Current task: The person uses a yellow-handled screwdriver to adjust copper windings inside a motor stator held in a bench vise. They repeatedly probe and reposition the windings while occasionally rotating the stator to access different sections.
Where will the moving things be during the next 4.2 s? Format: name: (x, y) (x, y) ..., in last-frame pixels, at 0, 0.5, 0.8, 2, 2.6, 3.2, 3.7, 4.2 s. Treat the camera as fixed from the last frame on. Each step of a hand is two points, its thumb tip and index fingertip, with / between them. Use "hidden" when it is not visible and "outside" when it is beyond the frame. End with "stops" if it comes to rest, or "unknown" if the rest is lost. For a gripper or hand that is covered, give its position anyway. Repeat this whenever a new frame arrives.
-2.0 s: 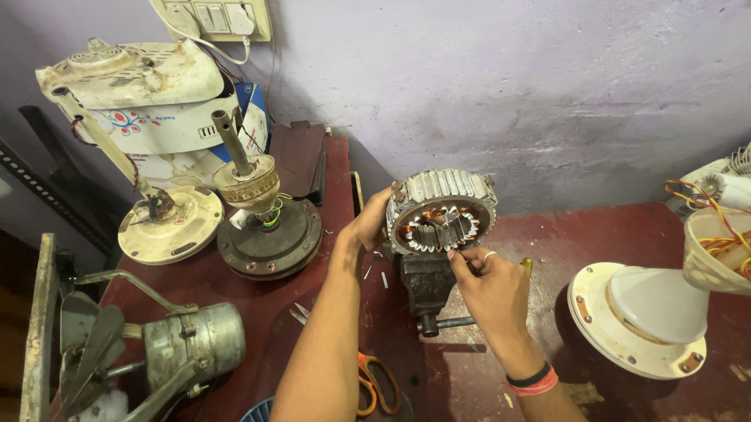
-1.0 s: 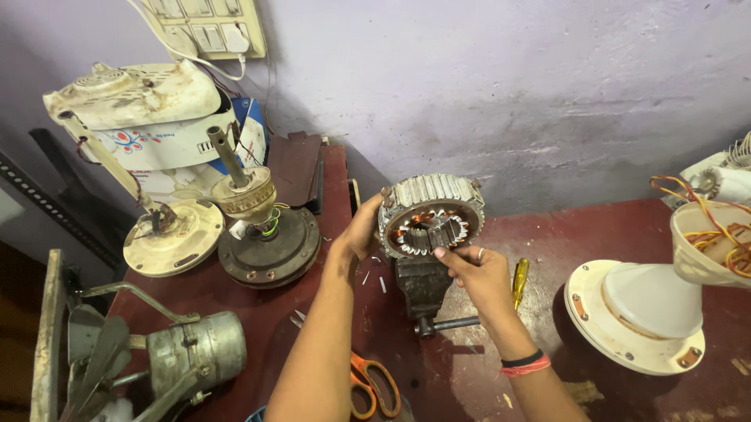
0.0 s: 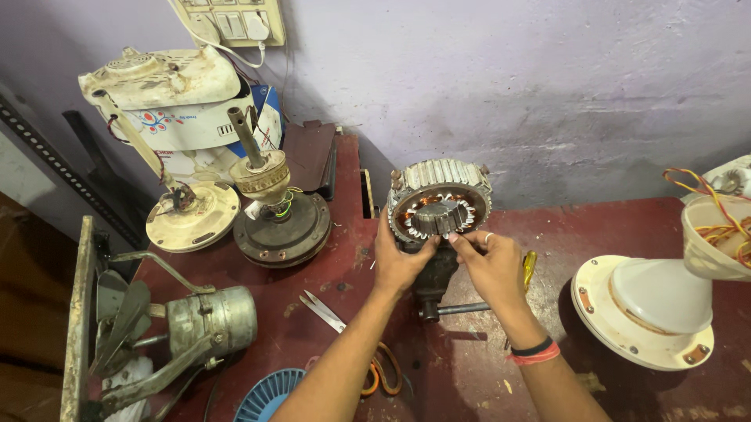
left hand: (441, 238)/(403, 197) (443, 240)/(400, 197) (441, 239)/(399, 198) (441, 240)/(398, 201) (441, 238)/(400, 201) (442, 238)/(400, 201) (441, 239)/(400, 202) (420, 228)/(378, 202)
right hand: (453, 237)/(457, 246) (462, 243)/(467, 244) (454, 237)/(468, 237) (455, 234)/(502, 189) (456, 237)/(455, 198) (458, 237)/(454, 202) (462, 248)/(489, 214) (516, 277)/(537, 274)

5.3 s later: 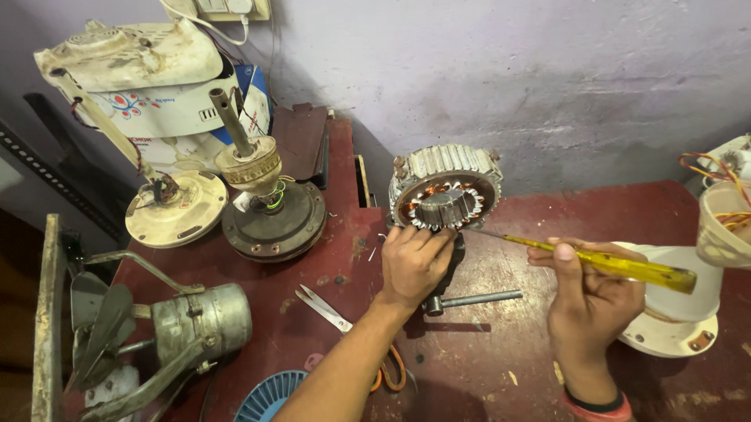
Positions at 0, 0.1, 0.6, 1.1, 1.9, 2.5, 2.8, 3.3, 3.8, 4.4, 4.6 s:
yellow-handled screwdriver: (587, 257) (574, 255) (555, 260) (549, 266) (550, 253) (530, 253) (580, 285) (461, 321) (460, 204) (424, 199) (424, 201)
right hand: (569, 244)/(584, 241) (556, 244)/(575, 247) (544, 243)/(550, 252) (538, 247)/(560, 260) (562, 239)/(560, 247) (544, 243)/(537, 246) (570, 267)/(586, 270) (443, 291)/(449, 290) (446, 207)/(456, 197) (418, 204)/(455, 194) (419, 205)/(451, 197)

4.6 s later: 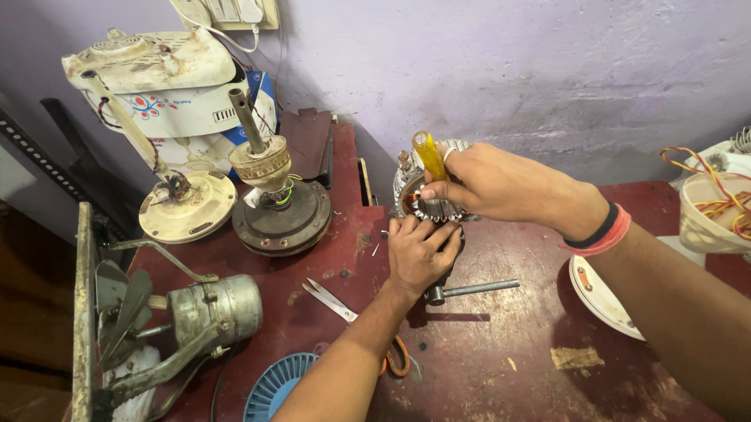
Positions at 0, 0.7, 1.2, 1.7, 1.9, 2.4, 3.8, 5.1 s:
yellow-handled screwdriver: (435, 170) (443, 171) (536, 229) (540, 271) (544, 267) (542, 328) (498, 321) (498, 321)
left hand: (458, 232)/(456, 223) (459, 232)/(456, 224) (458, 230)/(455, 223) (456, 230)/(452, 223) (456, 230)/(452, 223) (455, 230)/(452, 224) (449, 233)/(448, 226) (469, 244)/(456, 230)
right hand: (425, 192)/(453, 186) (430, 194)/(461, 189) (503, 230)/(499, 225) (521, 264)/(526, 254) (532, 263)/(539, 253) (529, 335)/(544, 337) (444, 176)/(435, 182) (479, 229)/(461, 197)

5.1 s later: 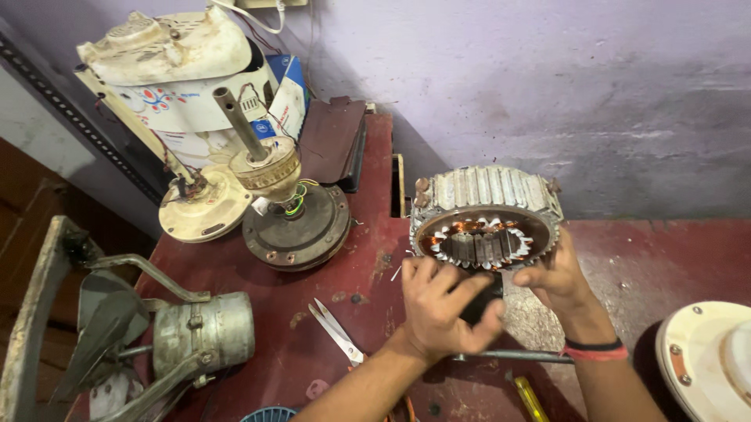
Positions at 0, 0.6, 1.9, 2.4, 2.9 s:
left hand: (500, 303)/(485, 280) (511, 293)/(492, 282) (496, 291)/(492, 277) (492, 282)/(489, 273) (494, 281)/(492, 270)
right hand: (522, 276)/(504, 224) (506, 270)/(504, 228) (499, 266)/(509, 217) stops

